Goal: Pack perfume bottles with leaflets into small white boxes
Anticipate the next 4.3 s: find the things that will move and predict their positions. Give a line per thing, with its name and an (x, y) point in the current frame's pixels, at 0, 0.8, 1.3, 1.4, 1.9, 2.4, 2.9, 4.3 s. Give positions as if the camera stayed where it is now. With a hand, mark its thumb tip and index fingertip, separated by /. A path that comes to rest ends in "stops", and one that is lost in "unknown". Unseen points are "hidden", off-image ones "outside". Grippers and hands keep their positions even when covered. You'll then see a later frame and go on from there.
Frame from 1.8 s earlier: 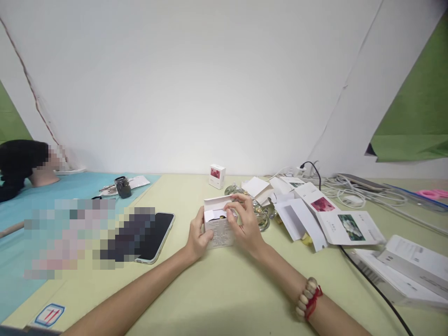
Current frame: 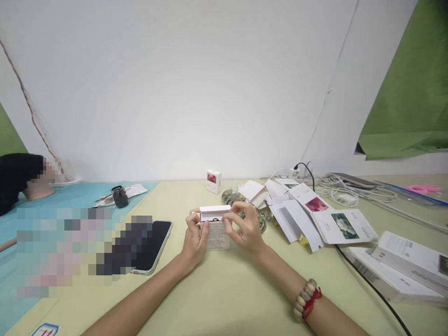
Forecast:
white box with yellow flower picture: (216, 229) (216, 228) (215, 225) (215, 224) (216, 225) (217, 221) (218, 229) (191, 206)
left hand: (204, 222)/(202, 222) (207, 225)/(213, 221) (211, 231)/(217, 224) (210, 230)/(215, 223) (211, 230)/(213, 224) (217, 234)/(214, 226) (215, 237)/(219, 213) (196, 210)/(187, 202)
right hand: (228, 219)/(225, 220) (224, 222)/(220, 219) (224, 223)/(221, 221) (224, 221)/(221, 219) (224, 218)/(221, 217) (222, 218)/(222, 222) (218, 234)/(215, 226) (218, 225)/(215, 222)

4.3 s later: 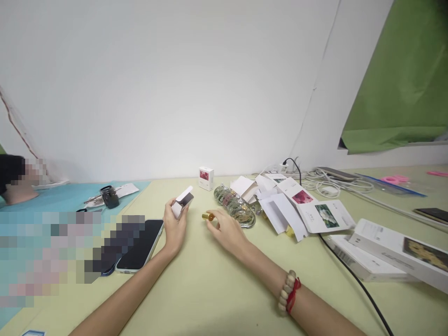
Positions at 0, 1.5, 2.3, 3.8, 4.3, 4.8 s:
white box with yellow flower picture: (182, 203) (173, 206) stops
gold spray cap: (208, 217) (255, 207) hidden (257, 213) stops
gold spray cap: (290, 231) (290, 231) (290, 231) (290, 231) (282, 229) (277, 228)
left hand: (187, 207)/(178, 199) (183, 241)/(185, 243) (203, 247)/(211, 249) (216, 242)/(224, 244) (219, 248)/(223, 242) (221, 250)/(224, 240)
right hand: (209, 221)/(207, 217) (258, 216)/(254, 214) (233, 202)/(230, 200) (262, 216)/(257, 212) (281, 217)/(275, 220) (310, 237)/(290, 231)

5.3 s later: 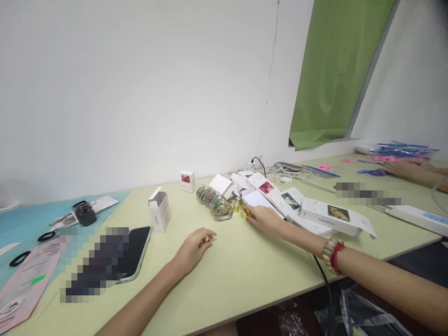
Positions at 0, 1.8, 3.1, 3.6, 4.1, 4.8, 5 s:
white box with yellow flower picture: (160, 210) (164, 208) (195, 219) (194, 218) (168, 217) stops
folded white cardboard insert: hidden hidden (201, 217) (200, 219) (192, 208) (192, 215) (191, 216)
left hand: (212, 243)/(217, 238) (166, 214)/(164, 215) (187, 230)/(198, 214) (187, 229)/(198, 210) (171, 227)/(181, 207) (200, 229)/(187, 205) (195, 230)/(186, 206)
right hand: (251, 216)/(245, 211) (233, 210)/(222, 203) (199, 220)/(197, 223) (196, 223)/(195, 223) (206, 203)/(201, 200) (199, 208)/(193, 204) (198, 210)/(192, 206)

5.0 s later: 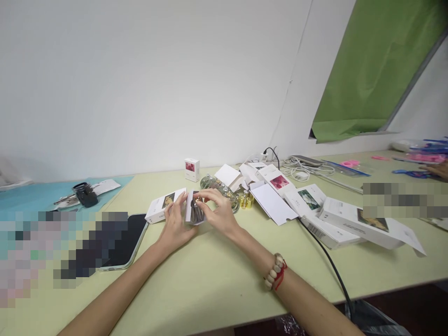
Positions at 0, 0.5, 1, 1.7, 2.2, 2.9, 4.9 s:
white box with yellow flower picture: (162, 205) (162, 205) (162, 205) (162, 205) hidden hidden (170, 215)
folded white cardboard insert: (192, 208) (191, 212) (183, 201) (186, 207) (181, 208) (174, 208) (248, 180)
round glass perfume bottle: (198, 214) (202, 214) (200, 209) (207, 209) (203, 216) (235, 224) (231, 212)
left hand: (195, 223)/(187, 196) (192, 218)/(189, 196) (170, 207)/(179, 190) (187, 215)/(177, 201) unknown
right hand: (200, 202)/(193, 198) (203, 202)/(195, 195) (202, 201)/(202, 193) (207, 203)/(207, 192) (198, 219)/(201, 208) (240, 238)/(243, 227) (251, 196)/(260, 160)

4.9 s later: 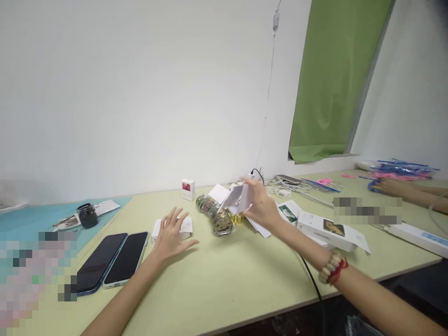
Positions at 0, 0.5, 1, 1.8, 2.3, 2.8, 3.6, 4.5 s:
white box with yellow flower picture: (171, 227) (191, 227) (194, 217) (276, 192) hidden hidden hidden hidden
folded white cardboard insert: (237, 197) (227, 189) (219, 182) (219, 182) (219, 182) (214, 179) (252, 194) (250, 202)
left hand: (195, 243)/(189, 216) (192, 238)/(187, 222) (190, 232)/(178, 209) (195, 238)/(200, 226) (194, 242)/(203, 234) (189, 241)/(197, 233) (195, 235)/(200, 234) (194, 241)/(198, 226)

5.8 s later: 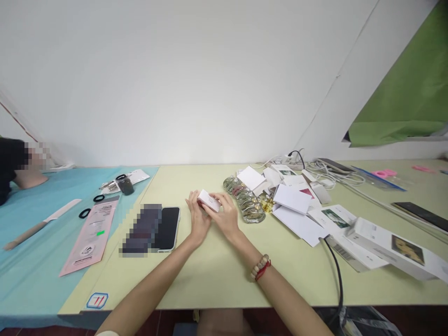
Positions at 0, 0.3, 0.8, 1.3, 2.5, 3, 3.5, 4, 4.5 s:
white box with red flower picture: (209, 201) (202, 201) (201, 203) (197, 200) (207, 207) (207, 207) (208, 208) (210, 208) (213, 212)
right hand: (207, 205)/(210, 196) (207, 206)/(214, 200) (205, 212)/(204, 215) (206, 211)/(202, 205) (214, 206)/(212, 200) (214, 205)/(212, 200) (217, 201)/(213, 196) (209, 209)/(214, 213) (213, 213)/(215, 213)

